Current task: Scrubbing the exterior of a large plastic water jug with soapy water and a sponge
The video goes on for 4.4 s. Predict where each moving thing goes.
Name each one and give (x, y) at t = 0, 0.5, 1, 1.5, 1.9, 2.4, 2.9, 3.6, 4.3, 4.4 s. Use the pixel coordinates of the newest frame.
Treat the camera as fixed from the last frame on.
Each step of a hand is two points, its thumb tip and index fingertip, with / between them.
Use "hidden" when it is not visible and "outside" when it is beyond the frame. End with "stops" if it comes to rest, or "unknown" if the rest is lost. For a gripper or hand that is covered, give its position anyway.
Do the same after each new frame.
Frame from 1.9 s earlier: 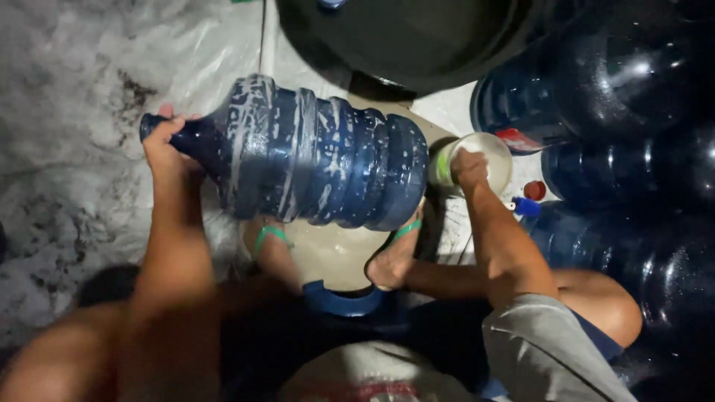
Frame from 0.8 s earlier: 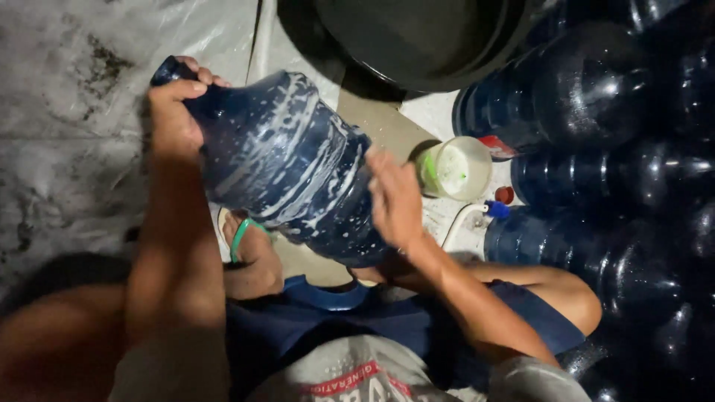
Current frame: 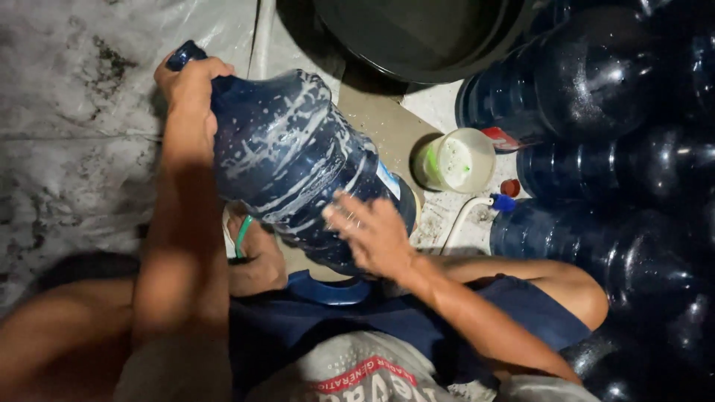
large blue plastic water jug: (302, 170) (302, 162) (298, 165) (301, 162) (297, 165) (303, 155) (298, 148) (296, 148) (303, 150) (304, 156)
left hand: (226, 71)/(190, 55) (221, 90)/(207, 59) (224, 75)/(183, 76) (211, 77)/(192, 57) (213, 51)/(155, 71) (212, 78)/(191, 64) (206, 73)/(185, 67) (203, 76)/(184, 71) (212, 79)/(189, 67) (217, 81)/(191, 64)
right hand: (353, 226)/(336, 210) (382, 185)/(379, 157) (372, 188)/(363, 158) (371, 214)/(354, 208) (352, 223)/(332, 205) (350, 224)/(331, 200) (374, 183)/(358, 150) (376, 178)/(356, 148) (342, 167)/(365, 139) (358, 117)/(363, 113)

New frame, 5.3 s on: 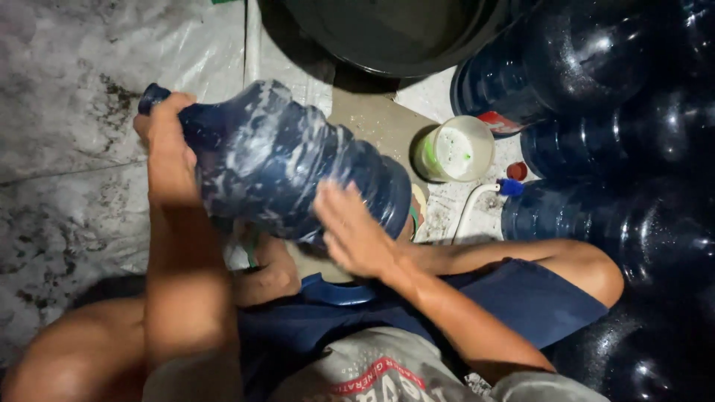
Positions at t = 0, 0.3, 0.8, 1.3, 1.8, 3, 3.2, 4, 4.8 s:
large blue plastic water jug: (290, 168) (290, 172) (290, 172) (299, 160) (294, 164) (295, 178) (298, 186) (294, 177) (296, 170)
dark scrubbing sponge: hidden hidden hidden hidden (356, 149) hidden hidden (358, 128) hidden
left hand: (197, 99)/(171, 101) (209, 96)/(171, 108) (194, 107)/(178, 94) (191, 87)/(150, 115) (208, 92)/(172, 108) (211, 111)/(191, 101) (224, 107)/(203, 90) (211, 110)/(171, 115) (193, 121)/(150, 147)
right hand: (329, 232)/(317, 198) (358, 179)/(359, 144) (357, 178)/(363, 143) (311, 246)/(291, 220) (355, 166)/(352, 130) (331, 211)/(349, 164) (355, 119)/(354, 136) (358, 135)/(351, 125) (320, 226)/(356, 186)

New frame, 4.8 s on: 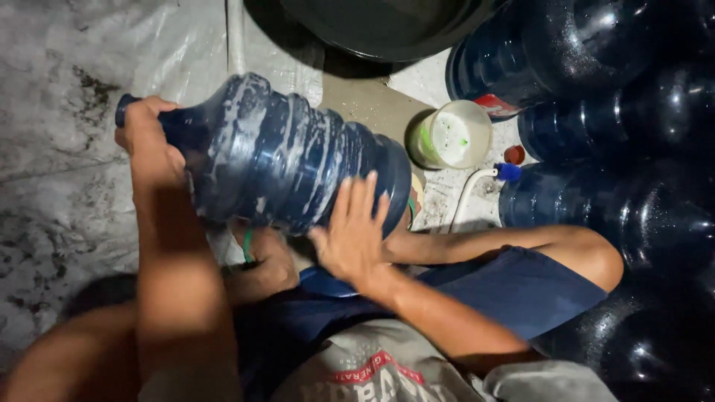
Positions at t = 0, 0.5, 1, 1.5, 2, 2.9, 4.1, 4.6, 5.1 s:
large blue plastic water jug: (286, 159) (291, 143) (285, 141) (281, 152) (283, 137) (287, 135) (266, 141) (268, 131) (267, 115)
left hand: (174, 110)/(130, 139) (159, 100)/(130, 126) (174, 84)/(161, 73) (176, 86)/(158, 78) (165, 85)/(155, 87) (159, 76)/(137, 89) (147, 53)/(78, 77) (153, 62)/(139, 53) (117, 67)/(75, 83)
right hand: (312, 219)/(348, 175) (339, 184)/(362, 145) (379, 148)/(387, 113) (363, 171)/(369, 142) (354, 187)/(371, 150) (389, 172)/(403, 133) (368, 178)/(384, 148) (363, 178)/(374, 137) (330, 221)/(330, 178)

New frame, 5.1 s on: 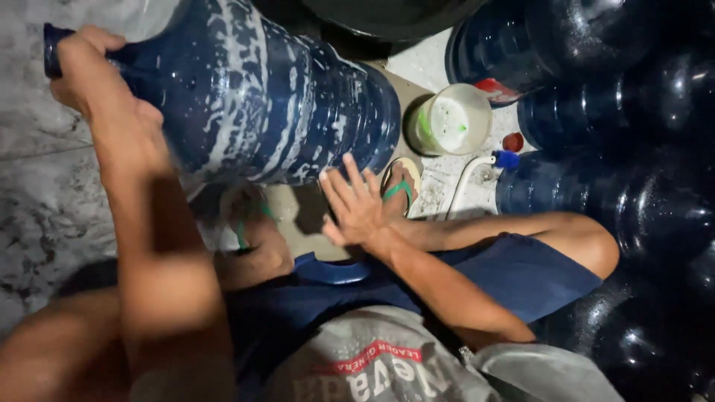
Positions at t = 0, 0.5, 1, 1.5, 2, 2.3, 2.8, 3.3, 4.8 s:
large blue plastic water jug: (266, 100) (257, 103) (264, 117) (271, 116) (275, 127) (275, 118) (266, 113) (265, 134) (294, 110)
dark scrubbing sponge: (372, 145) (377, 137) (367, 155) (354, 176) (391, 139) (389, 132) hidden hidden hidden
left hand: (110, 47)/(67, 63) (100, 61)/(86, 74) (132, 55)/(112, 60) (142, 47)/(123, 48) (158, 59)/(142, 45) (152, 45)/(134, 45) (127, 50)/(126, 54) (127, 76)/(119, 75) (142, 74)/(129, 95)
right hand: (329, 211)/(329, 167) (376, 71)/(383, 54) (394, 94)/(382, 120) (367, 84)/(362, 119) (398, 81)/(404, 95) (392, 84)/(404, 112) (364, 167)/(367, 134) (355, 185)/(356, 146) (354, 164)/(375, 137)

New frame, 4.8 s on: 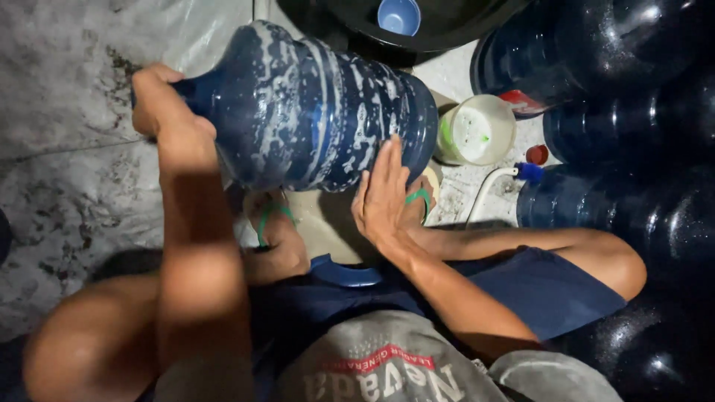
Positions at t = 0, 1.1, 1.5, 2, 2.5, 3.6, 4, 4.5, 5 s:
large blue plastic water jug: (313, 114) (285, 119) (274, 112) (270, 119) (274, 125) (288, 158) (292, 160) (312, 150) (344, 118)
dark scrubbing sponge: hidden (487, 119) (459, 108) (420, 93) (373, 75) (394, 107) (401, 117) (430, 109) (477, 97)
left hand: (172, 77)/(159, 97) (161, 127)/(162, 132) (145, 104)/(107, 122) (348, 92)/(338, 60) (345, 115)/(340, 78) (235, 101)/(190, 106) (208, 116)/(204, 124) (233, 108)/(226, 133) (216, 122)/(253, 121)
right hand: (370, 168)/(392, 142) (479, 132)/(496, 113) (458, 144)/(462, 125) (389, 129)/(388, 91) (378, 100)/(377, 58) (385, 159)/(380, 158) (389, 131)/(383, 116) (403, 146)/(398, 148) (457, 111)/(485, 66)

